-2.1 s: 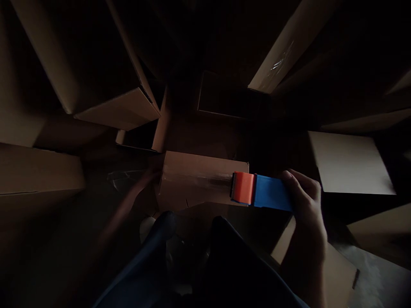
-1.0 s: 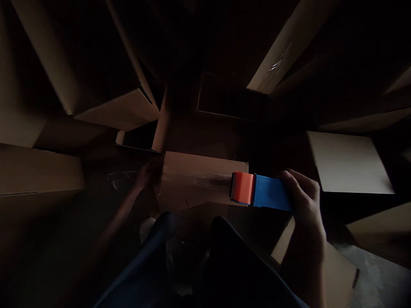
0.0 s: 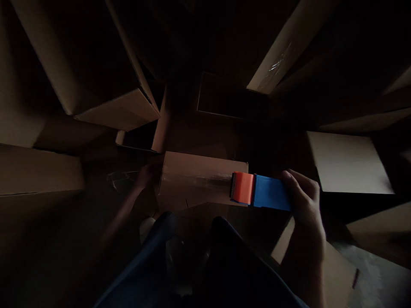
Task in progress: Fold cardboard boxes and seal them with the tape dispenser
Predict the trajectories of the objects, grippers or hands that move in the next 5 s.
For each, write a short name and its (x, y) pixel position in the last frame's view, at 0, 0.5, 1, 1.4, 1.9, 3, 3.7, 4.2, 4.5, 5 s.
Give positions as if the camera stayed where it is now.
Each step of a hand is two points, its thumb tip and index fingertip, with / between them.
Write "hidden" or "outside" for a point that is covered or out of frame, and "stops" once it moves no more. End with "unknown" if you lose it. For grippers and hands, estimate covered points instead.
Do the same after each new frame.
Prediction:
left hand: (160, 169)/(159, 166) (159, 167)/(159, 164) (156, 154)/(162, 150) (166, 147)/(182, 157) (165, 160)/(173, 153) (170, 164)/(167, 146) (163, 142)/(168, 132) (176, 148)/(184, 139) (174, 144)/(184, 132) (188, 151)/(196, 141)

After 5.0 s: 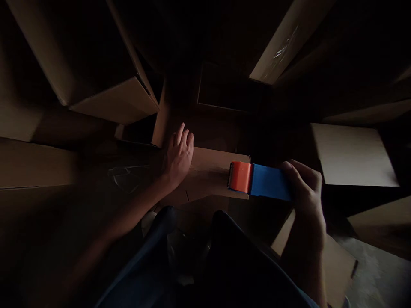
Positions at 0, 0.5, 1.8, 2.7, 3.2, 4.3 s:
orange and blue tape dispenser: (258, 180) (256, 180) (254, 182) (252, 181) (250, 182) (246, 181)
left hand: (187, 144)/(196, 135) (191, 145)/(200, 135) (205, 153)/(211, 146) (208, 154)/(216, 148) (217, 153)/(217, 151) (219, 155)/(223, 149)
right hand: (279, 161)/(292, 184) (276, 162)/(292, 185) (275, 163)/(284, 185) (271, 164)/(291, 187) (271, 165)/(289, 188) (265, 165)/(269, 180)

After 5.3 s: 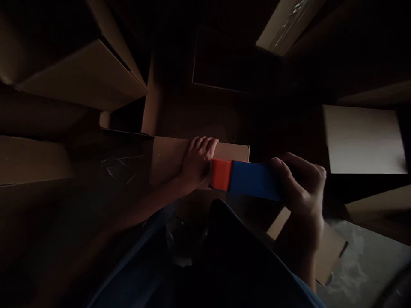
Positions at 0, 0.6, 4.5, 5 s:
left hand: (215, 154)/(217, 141) (215, 146)/(219, 141) (241, 191)/(258, 173) (242, 191)/(258, 172)
right hand: (268, 158)/(269, 174) (282, 150)/(264, 154) unknown

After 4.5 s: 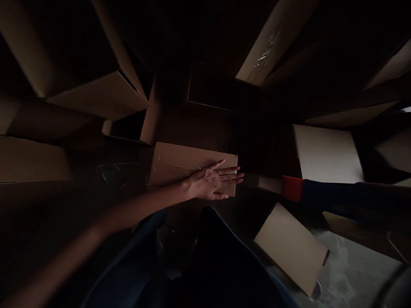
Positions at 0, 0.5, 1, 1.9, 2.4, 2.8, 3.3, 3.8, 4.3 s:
orange and blue tape dispenser: hidden hidden (257, 182) (249, 182) (222, 158) (203, 141) (203, 149) stops
small brown cardboard box: (194, 169) (194, 170) (195, 172) (196, 172) (196, 172) (194, 171) (189, 175) (188, 172) (190, 178)
left hand: (228, 196)/(242, 180) (229, 196)/(243, 179) (228, 197)/(242, 180) (228, 199)/(240, 180) (225, 198)/(241, 178) (231, 194)/(238, 173) (161, 144)/(164, 134) (173, 150)/(163, 133) (172, 157)/(161, 140)

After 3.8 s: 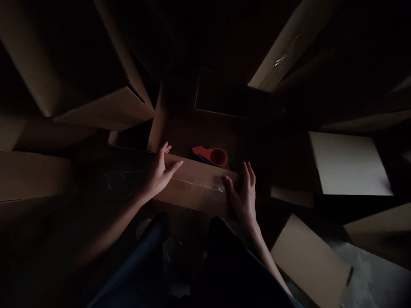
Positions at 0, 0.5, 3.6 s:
small brown cardboard box: (198, 185) (200, 191) (195, 193)
left hand: (181, 161)/(171, 143) (181, 169)/(169, 151) (146, 157)/(152, 162)
right hand: (225, 178)/(246, 159) (239, 176)/(243, 161) (244, 172)/(243, 168)

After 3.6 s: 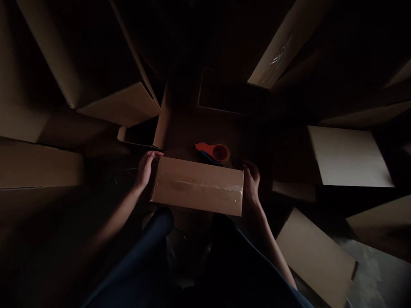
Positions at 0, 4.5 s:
left hand: (153, 150)/(158, 155) (159, 156)/(160, 148)

